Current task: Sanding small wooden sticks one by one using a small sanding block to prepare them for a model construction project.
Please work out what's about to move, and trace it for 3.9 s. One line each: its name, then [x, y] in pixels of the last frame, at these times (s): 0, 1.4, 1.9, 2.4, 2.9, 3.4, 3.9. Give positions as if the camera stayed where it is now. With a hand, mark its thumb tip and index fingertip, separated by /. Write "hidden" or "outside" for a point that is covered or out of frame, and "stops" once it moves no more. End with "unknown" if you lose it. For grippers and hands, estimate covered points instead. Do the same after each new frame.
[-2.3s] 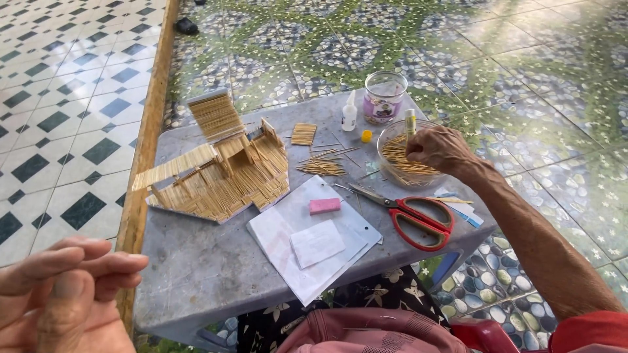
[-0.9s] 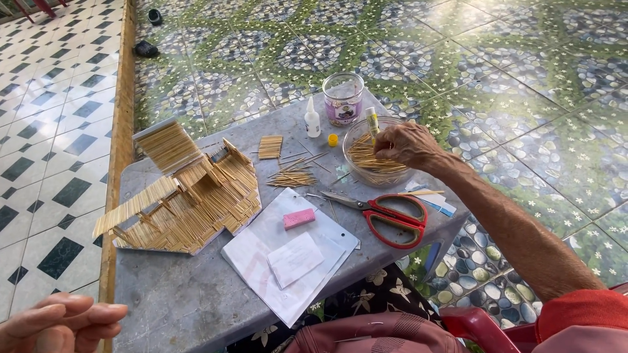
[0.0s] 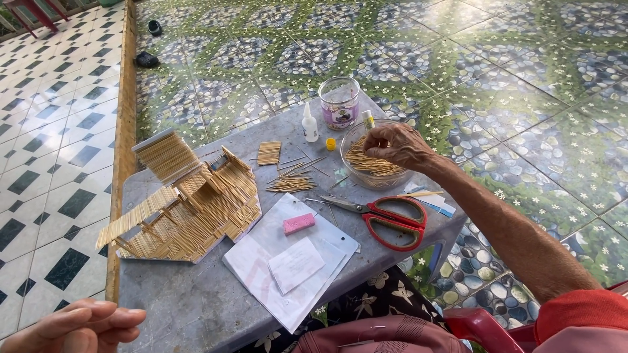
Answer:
small bunch of thin wooden sticks: hidden [253, 288] [272, 287] [264, 280] [266, 273] [255, 262] [264, 268]
left hand: [82, 343]/[104, 316] [249, 298]/[252, 281] [257, 290]/[257, 289] [269, 288]/[268, 291] [274, 277]/[272, 274] [266, 282]/[262, 274] [271, 286]/[269, 282]
right hand: [368, 152]/[367, 152] [256, 281]/[260, 277] [261, 272]/[267, 268] [262, 268]/[265, 260] [259, 262]/[263, 255] [367, 162]/[369, 160] [372, 161]/[374, 165]

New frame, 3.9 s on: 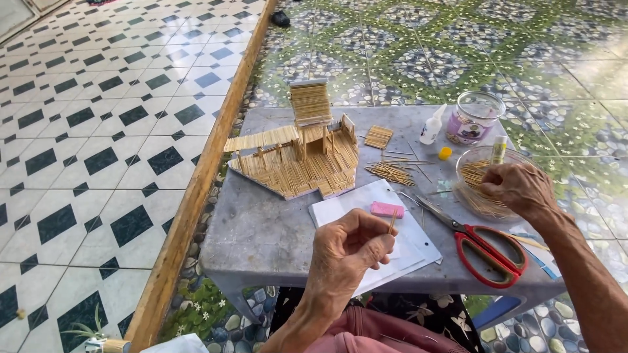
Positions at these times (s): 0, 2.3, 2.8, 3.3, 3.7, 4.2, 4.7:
pink sanding block: [387, 210] [387, 210] [387, 210] [387, 210] [387, 210] [387, 210] [399, 196]
small bunch of thin wooden sticks: [392, 222] [381, 224] [388, 224] [373, 210] [362, 201] stops
left hand: [394, 240]/[390, 236] [378, 246]/[377, 236] [385, 244]/[383, 238] [359, 217]/[357, 208] [366, 219]/[363, 217] [371, 215]/[369, 210] [371, 216]/[368, 212]
right hand: [489, 185]/[488, 191] [447, 163]/[445, 158] unknown

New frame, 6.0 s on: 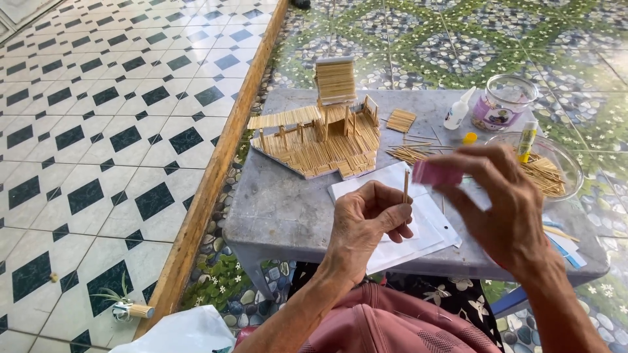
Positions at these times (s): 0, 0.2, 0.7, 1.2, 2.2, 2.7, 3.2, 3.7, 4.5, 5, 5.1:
pink sanding block: [437, 173] [433, 173] [429, 191] [440, 174] hidden hidden hidden [395, 201] [411, 167] [416, 176] [395, 187]
small bunch of thin wooden sticks: [406, 187] [407, 188] [406, 189] [407, 190] [415, 197] [400, 207] [392, 188] [369, 173] [381, 177] [393, 184] [391, 201]
left hand: [412, 207]/[407, 205] [413, 207]/[411, 205] [412, 210]/[410, 207] [410, 210]/[412, 206] [407, 212]/[405, 211] [384, 216]/[384, 219] [393, 203]/[387, 199] [378, 185]/[378, 184] [389, 196]/[387, 188] [398, 206]/[395, 198] [399, 208]/[396, 200]
right hand: [433, 185]/[434, 162] [432, 189]/[430, 167] [435, 199]/[440, 171] [439, 191]/[443, 164] [415, 203]/[413, 200] [420, 207]/[410, 195] [404, 210]/[402, 205] [407, 190]/[403, 178] [423, 183]/[427, 159] [427, 184]/[431, 167] [411, 189]/[412, 175]

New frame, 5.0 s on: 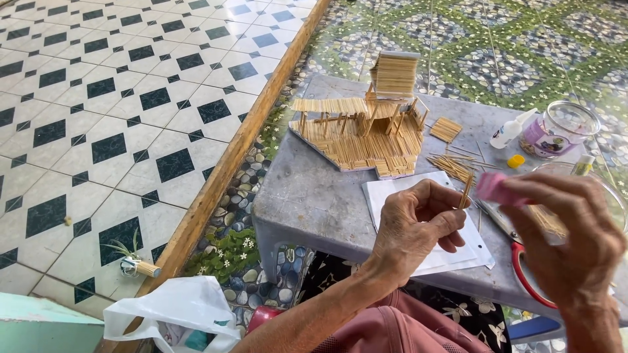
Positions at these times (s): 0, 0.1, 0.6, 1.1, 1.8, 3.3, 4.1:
pink sanding block: [498, 189] [472, 197] [503, 180] [467, 204] [476, 195] [469, 199] [469, 199]
small bunch of thin wooden sticks: [466, 193] [460, 211] [467, 200] [466, 204] [465, 209] [468, 202] [451, 186]
left hand: [468, 217]/[464, 208] [470, 220]/[465, 210] [468, 220]/[465, 211] [468, 219]/[462, 212] [472, 222]/[464, 213] [466, 200]/[464, 209] [462, 202]/[456, 202]
right hand: [498, 200]/[511, 183] [479, 203]/[488, 188] [500, 192]/[511, 178] [478, 210]/[490, 196] [483, 210]/[488, 194] [478, 200]/[472, 195] [455, 211]/[450, 209]

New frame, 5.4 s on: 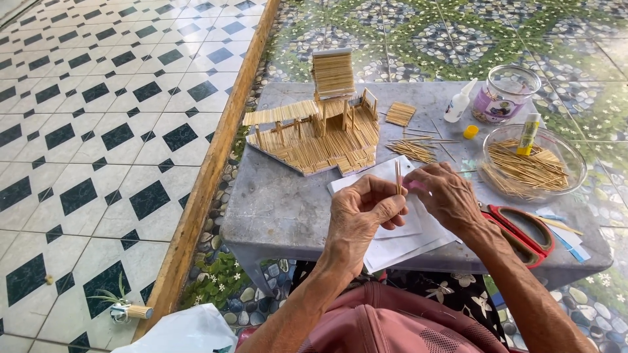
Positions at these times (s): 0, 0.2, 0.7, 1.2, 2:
pink sanding block: [416, 184] [412, 185] [423, 168] [397, 188] [428, 160]
right hand: [411, 189]/[407, 182] [413, 191]/[408, 183] [430, 180]/[436, 161] [420, 188]/[419, 174] [430, 173]/[428, 157]

